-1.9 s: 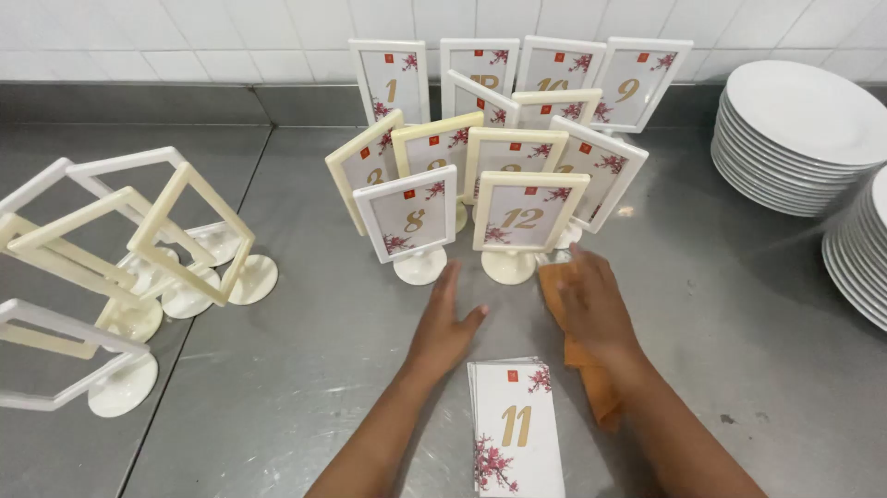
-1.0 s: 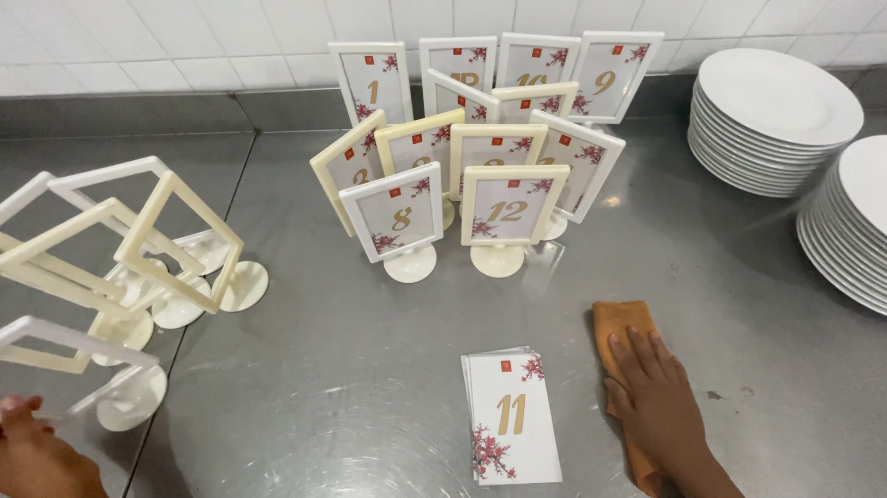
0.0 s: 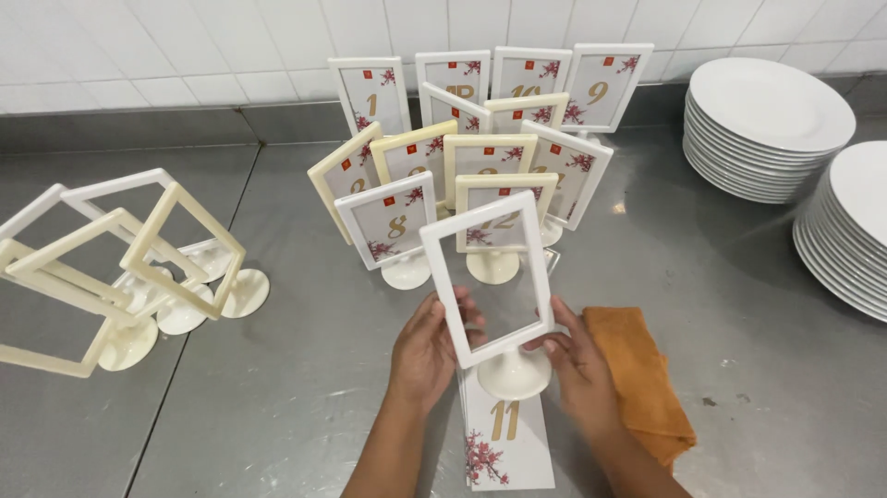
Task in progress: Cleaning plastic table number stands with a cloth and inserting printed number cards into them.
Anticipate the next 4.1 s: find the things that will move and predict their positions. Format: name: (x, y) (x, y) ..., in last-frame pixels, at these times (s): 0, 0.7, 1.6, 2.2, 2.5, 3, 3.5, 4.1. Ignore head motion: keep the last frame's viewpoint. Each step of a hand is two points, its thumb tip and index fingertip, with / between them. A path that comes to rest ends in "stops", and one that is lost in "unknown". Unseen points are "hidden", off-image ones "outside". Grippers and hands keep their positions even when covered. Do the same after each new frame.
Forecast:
orange cloth: (638, 380) (632, 370) (474, 378) (470, 367) (477, 353) (503, 335) (469, 351) (458, 354)
empty white plastic stand: (491, 290) (463, 298) (459, 292) stops
left hand: (441, 303)/(466, 293) (416, 311)/(481, 275) (417, 307)/(478, 272) stops
right hand: (547, 342)/(553, 302) (577, 366)/(588, 319) (507, 374)/(473, 369) (504, 375)/(472, 365) (523, 367)/(491, 351) (533, 355)/(520, 327) (507, 373)/(468, 352) (491, 379)/(456, 362)

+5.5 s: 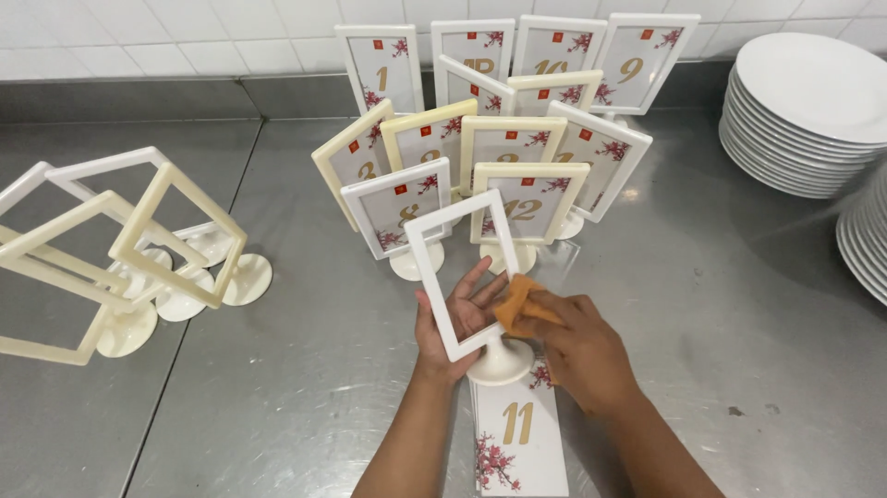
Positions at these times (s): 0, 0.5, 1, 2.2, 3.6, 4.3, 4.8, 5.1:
orange cloth: (521, 307) (530, 300) (565, 284) (537, 293) (519, 241) (552, 232) (463, 299) (487, 301)
empty white plastic stand: (468, 285) (474, 293) (509, 308) (483, 295) (505, 307) (507, 307) (490, 291) (505, 299)
left hand: (416, 292)/(489, 260) (421, 302)/(500, 268) (452, 308)/(530, 289) (426, 303)/(505, 274) (462, 310)/(513, 283) (449, 305)/(524, 275) (430, 290)/(499, 262) (451, 300)/(513, 274)
right hand: (549, 335)/(514, 327) (557, 329)/(523, 309) (577, 318)/(564, 286) (560, 322)/(538, 298) (541, 294)/(509, 263) (574, 275)/(540, 244) (492, 337)/(455, 318) (525, 345)/(489, 314)

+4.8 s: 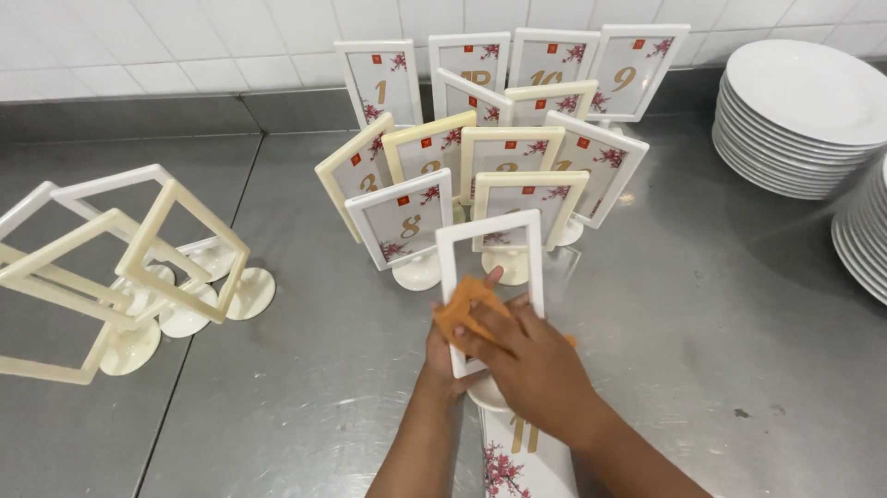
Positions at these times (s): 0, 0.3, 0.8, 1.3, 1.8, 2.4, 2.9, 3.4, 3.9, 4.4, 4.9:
orange cloth: (468, 310) (493, 312) (494, 352) (490, 355) (515, 364) (599, 310) (626, 328) (626, 328) (626, 328) (599, 318) (548, 337)
empty white plastic stand: (492, 300) (508, 307) (495, 305) (487, 301) (471, 297) (476, 298) (490, 304) (520, 295) (502, 306) (488, 302) (481, 299)
left hand: (433, 300)/(500, 271) (455, 310)/(515, 282) (440, 306)/(509, 277) (429, 313)/(505, 276) (418, 312)/(489, 267) (417, 309)/(492, 267) (471, 345)/(496, 269) (426, 309)/(485, 263) (436, 306)/(527, 283) (422, 305)/(509, 274) (431, 312)/(501, 273)
right hand: (496, 346)/(459, 329) (530, 353)/(493, 324) (501, 382)/(474, 375) (487, 387)/(459, 379) (517, 390)/(488, 384) (584, 337)/(588, 302) (483, 409)/(501, 359) (575, 349)/(559, 335) (554, 345)/(558, 295) (583, 342)/(602, 299) (571, 364)/(547, 339)

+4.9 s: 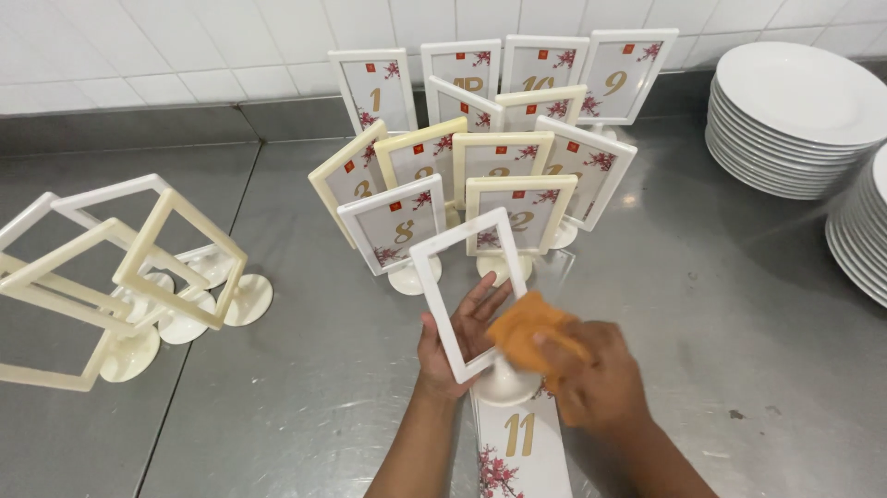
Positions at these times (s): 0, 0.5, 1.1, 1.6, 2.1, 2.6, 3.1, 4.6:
orange cloth: (535, 339) (537, 343) (525, 349) (510, 353) (493, 368) (487, 380) (511, 350) (520, 339)
empty white plastic stand: (474, 303) (479, 304) (475, 304) (479, 304) (485, 306) (486, 305) (493, 306) (478, 302)
left hand: (424, 316)/(494, 277) (429, 318)/(496, 277) (427, 319)/(495, 278) (433, 319)/(494, 278) (437, 320)/(500, 281) (435, 318)/(500, 280) (447, 322)/(506, 281) (432, 317)/(492, 276)
right hand: (564, 367)/(540, 342) (554, 360)/(533, 358) (553, 368)/(527, 357) (544, 377)/(513, 366) (522, 383)/(495, 377) (516, 392)/(487, 393) (549, 378)/(523, 352) (556, 367)/(519, 347)

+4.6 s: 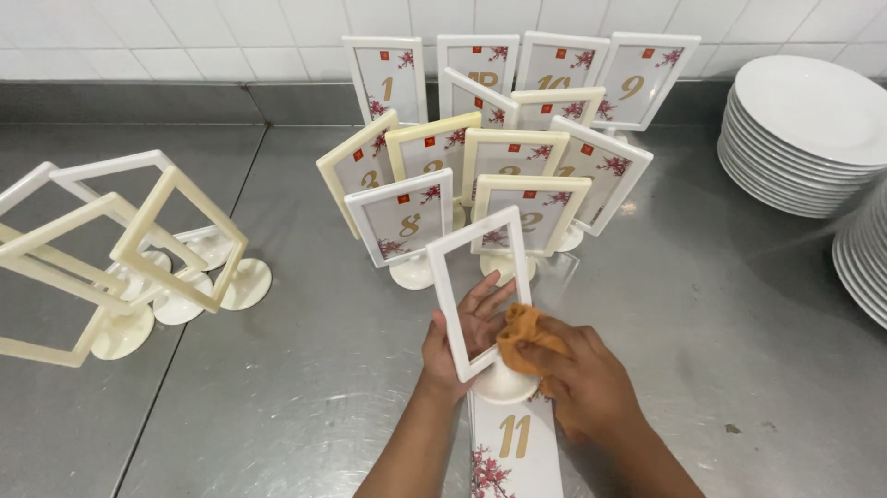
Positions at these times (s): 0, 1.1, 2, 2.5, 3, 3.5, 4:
orange cloth: (525, 342) (516, 348) (575, 325) (588, 324) (560, 273) (561, 268) (577, 267)
empty white plastic stand: (482, 302) (494, 306) (525, 330) (521, 322) (516, 322) stops
left hand: (435, 314)/(497, 276) (446, 315)/(506, 279) (471, 330)/(539, 302) (472, 327)/(532, 294) (472, 330)/(528, 288) (467, 345)/(526, 288) (454, 318)/(523, 287)
right hand: (556, 372)/(520, 348) (546, 381)/(516, 357) (595, 355)/(584, 306) (611, 347)/(605, 298) (578, 295)/(557, 264) (576, 293)/(555, 260) (588, 300)/(576, 248)

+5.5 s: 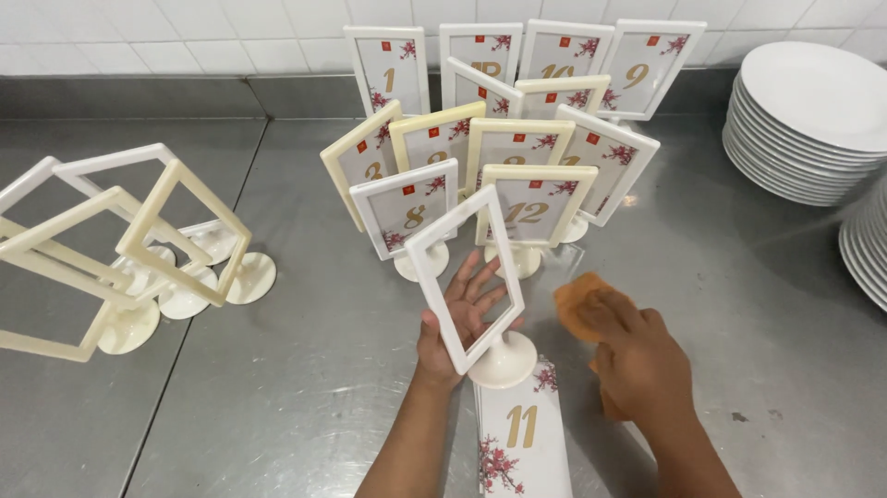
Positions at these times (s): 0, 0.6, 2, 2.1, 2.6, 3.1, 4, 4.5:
orange cloth: (590, 315) (617, 326) (617, 326) (617, 326) (617, 326) (617, 326) (512, 292) (506, 311)
empty white plastic stand: (467, 289) (487, 282) (524, 216) stops
clear plastic sheet: hidden hidden (521, 424) (521, 420) (526, 337) (547, 297) (509, 327) (510, 332)
left hand: (424, 317)/(477, 252) (514, 343)/(451, 259) (514, 385)/(500, 345) (506, 388)/(499, 355) (511, 331)/(503, 316) (535, 349)/(559, 309) (470, 298)/(529, 286) (488, 301)/(531, 280)
right hand: (610, 344)/(587, 313) (506, 360)/(514, 327) (535, 353)/(538, 316) (534, 394)/(530, 351) (556, 331)/(553, 318) (602, 293)/(609, 258) (521, 329)/(506, 305) (516, 344)/(491, 332)

